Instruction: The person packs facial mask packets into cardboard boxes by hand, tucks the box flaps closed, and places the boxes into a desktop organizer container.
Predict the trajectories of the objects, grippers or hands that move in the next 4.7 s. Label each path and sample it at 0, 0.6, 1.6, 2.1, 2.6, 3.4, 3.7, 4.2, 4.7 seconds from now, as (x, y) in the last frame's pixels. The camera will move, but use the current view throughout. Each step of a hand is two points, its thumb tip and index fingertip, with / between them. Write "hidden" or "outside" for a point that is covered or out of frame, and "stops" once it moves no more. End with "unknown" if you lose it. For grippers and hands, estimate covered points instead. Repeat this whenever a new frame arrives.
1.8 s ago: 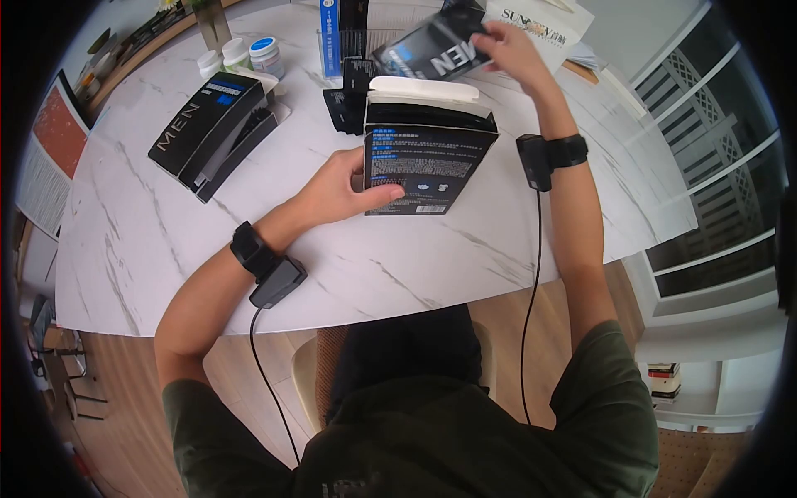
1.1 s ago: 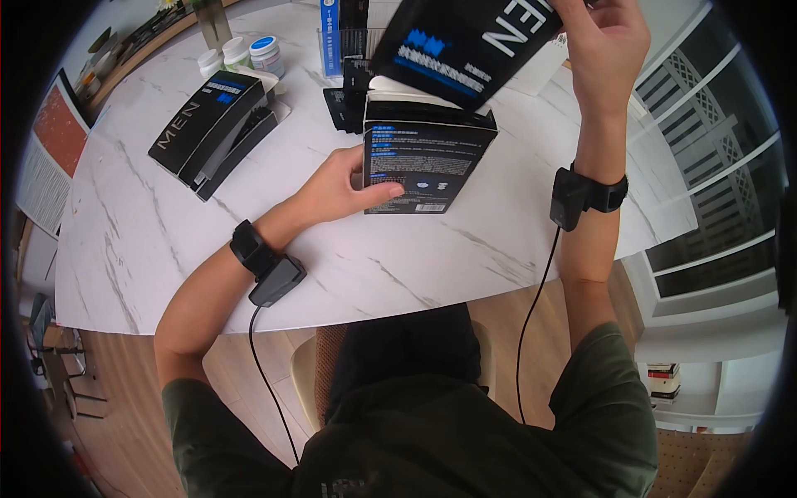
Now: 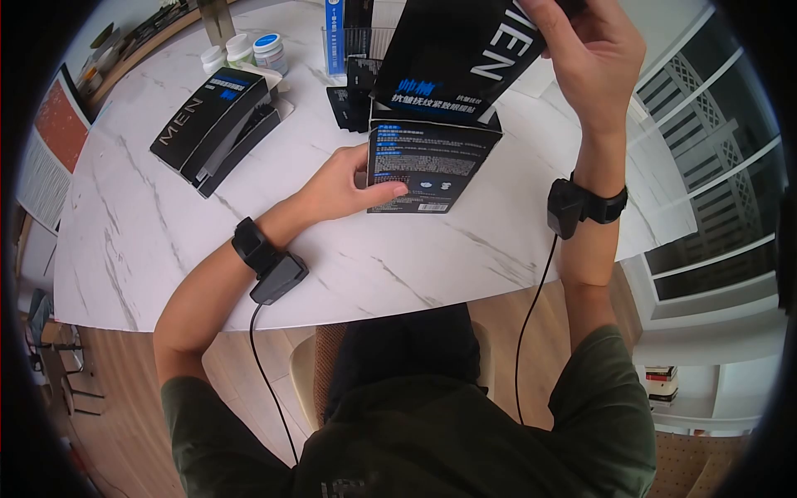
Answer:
black MEN facial mask packet: (461, 60) (477, 50) (458, 62) (429, 103) (425, 104) (430, 103) (430, 103) (427, 103) (420, 109)
right hand: outside outside (509, 9)/outside (467, 104)/(458, 90) (452, 84)/(434, 49) (439, 87)/(426, 79) (445, 76)/(438, 64) (452, 90)/(462, 92) (444, 101)/(453, 104)

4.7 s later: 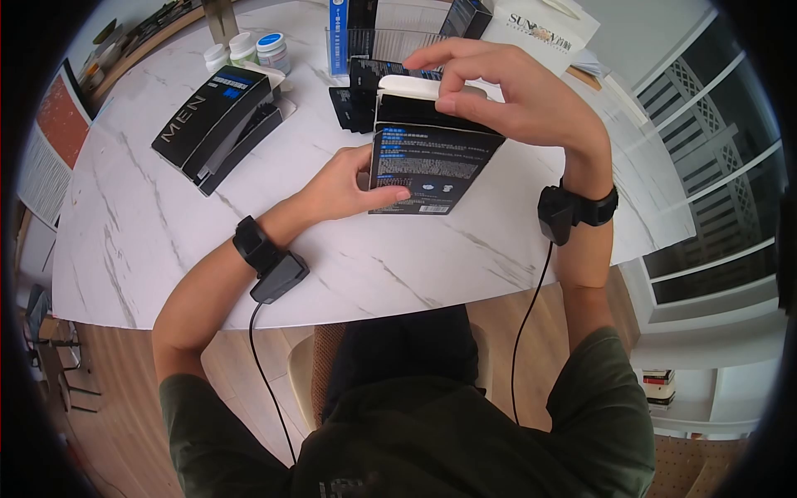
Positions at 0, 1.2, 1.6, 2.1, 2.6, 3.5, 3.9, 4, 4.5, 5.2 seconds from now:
black MEN facial mask packet: (423, 111) (413, 114) (418, 107) (424, 107) (427, 101) (428, 104) (435, 97) (430, 98) (426, 102) (411, 106)
right hand: (448, 103)/(456, 106) (441, 118)/(444, 121) (441, 108)/(428, 85) (448, 111)/(454, 102) (452, 98)/(452, 89) (457, 107)/(473, 96) (464, 82)/(481, 78) (463, 92)/(480, 91) (455, 99)/(462, 100) (424, 128)/(429, 120)

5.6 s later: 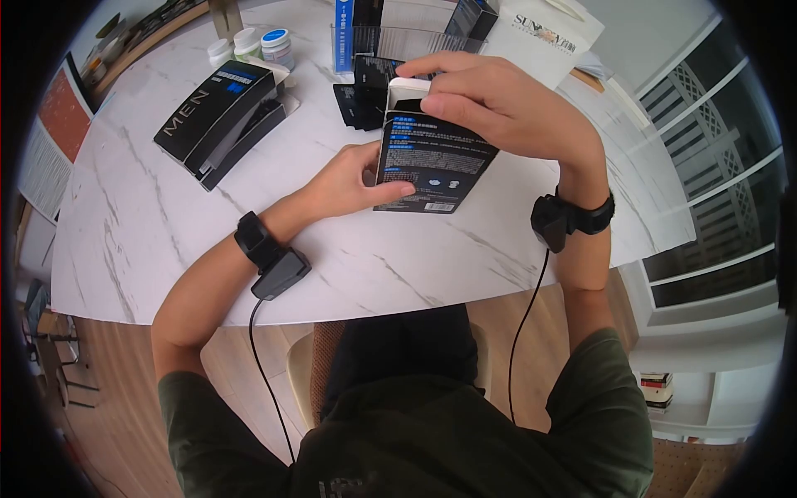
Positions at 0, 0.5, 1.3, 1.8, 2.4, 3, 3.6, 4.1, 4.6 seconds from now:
black MEN facial mask packet: (408, 106) (414, 99) (430, 103) hidden hidden hidden hidden hidden hidden
left hand: (408, 193)/(408, 161) (409, 193)/(408, 161) (409, 193)/(409, 163) (409, 191)/(410, 159) (410, 194)/(411, 161) (408, 195)/(409, 163) (408, 197)/(409, 151) (409, 189)/(411, 152) (409, 181)/(406, 141)
right hand: (433, 101)/(435, 102) (434, 96)/(411, 42) (457, 96)/(449, 74) (433, 115)/(392, 77) (425, 171)/(378, 86) (416, 181)/(373, 86) (438, 127)/(395, 54) (448, 163)/(390, 82) (485, 109)/(449, 72)

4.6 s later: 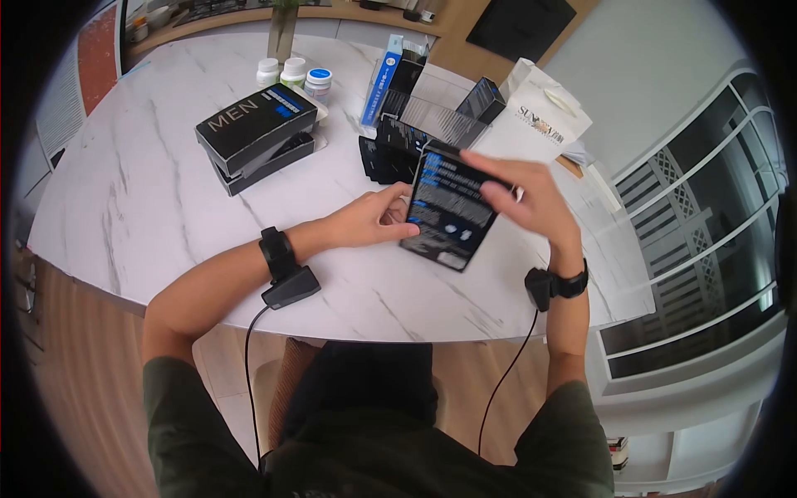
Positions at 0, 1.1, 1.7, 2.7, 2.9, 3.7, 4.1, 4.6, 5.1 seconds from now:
black MEN cardboard mask box: (453, 208) (467, 80) (464, 98) (461, 113) (462, 111) (463, 108) (463, 105) (471, 104) (471, 104)
black MEN cardboard mask box: (257, 123) (257, 123) (257, 123) (257, 123) (257, 123) (257, 123) (257, 123) (257, 123) (265, 138)
left hand: (414, 232)/(415, 200) (410, 232)/(417, 215) (410, 230)/(416, 218) (408, 231)/(416, 220) (406, 231)/(414, 221) (411, 232)/(413, 224) (410, 232)/(412, 225) (410, 227)/(415, 219) (339, 106)/(335, 73)
right hand: (489, 187)/(469, 155) (480, 62)/(485, 58) (471, 84)/(486, 77) (468, 86)/(479, 64) (474, 79)/(485, 61) (488, 86)/(483, 73) (493, 80)/(490, 70) (479, 106)/(476, 109) (436, 167)/(460, 146)

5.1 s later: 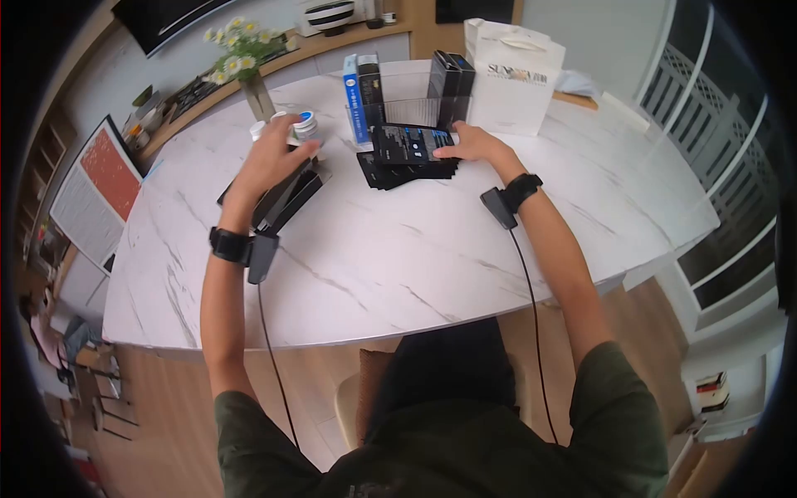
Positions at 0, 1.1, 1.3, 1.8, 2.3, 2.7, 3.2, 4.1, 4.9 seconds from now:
black MEN cardboard mask box: (276, 189) (425, 195) (409, 190) (409, 205) (416, 199) (416, 196) (423, 203) stops
bunch of black facial mask packets: (412, 144) (443, 134) (446, 142) (446, 142) (446, 142) (412, 139) stops
left hand: (314, 142)/(301, 117) (445, 237)/(393, 147) (439, 235)/(372, 148) (427, 228)/(361, 155) (405, 212)/(371, 163) (404, 207)/(365, 157) (413, 212)/(374, 157) stops
right hand: (435, 155)/(455, 126) (449, 134)/(462, 136) (444, 105)/(456, 111) (427, 154)/(402, 140) (429, 115)/(434, 127) (439, 137)/(464, 144) (437, 151)/(463, 153) (430, 152)/(459, 152) (441, 148)/(460, 139)

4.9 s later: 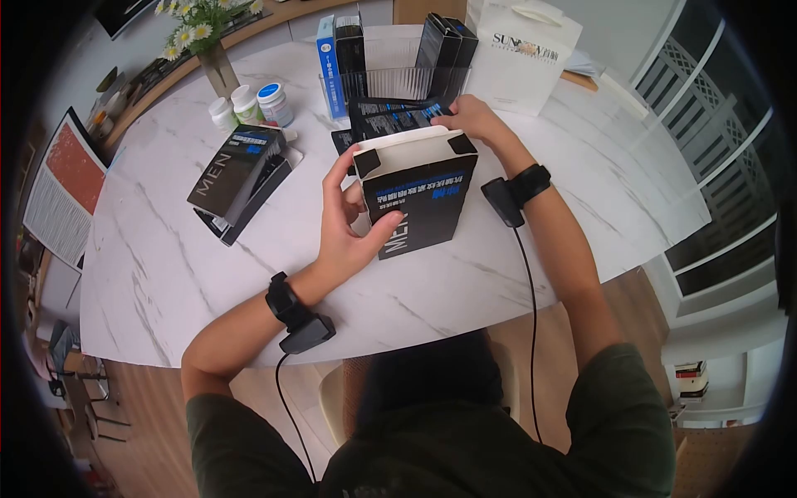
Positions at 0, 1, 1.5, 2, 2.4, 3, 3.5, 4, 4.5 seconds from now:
black MEN cardboard mask box: (417, 199) (420, 215) (425, 216) (426, 219) (425, 221) (424, 231) (428, 240) (427, 248) (432, 239)
bunch of black facial mask packets: (401, 118) (480, 51) (448, 63) (449, 99) (466, 100) (481, 119) (454, 126) (443, 138) (434, 136)
left hand: (398, 215)/(351, 147) (396, 222)/(361, 151) (399, 229)/(364, 155) (401, 232)/(361, 161) (403, 231)/(364, 156) stops
right hand: (431, 124)/(452, 113) outside outside (505, 11)/outside (516, 11)/outside (544, 17)/outside (474, 51)/(467, 18) (448, 67)/(453, 52) (464, 71)/(464, 66)

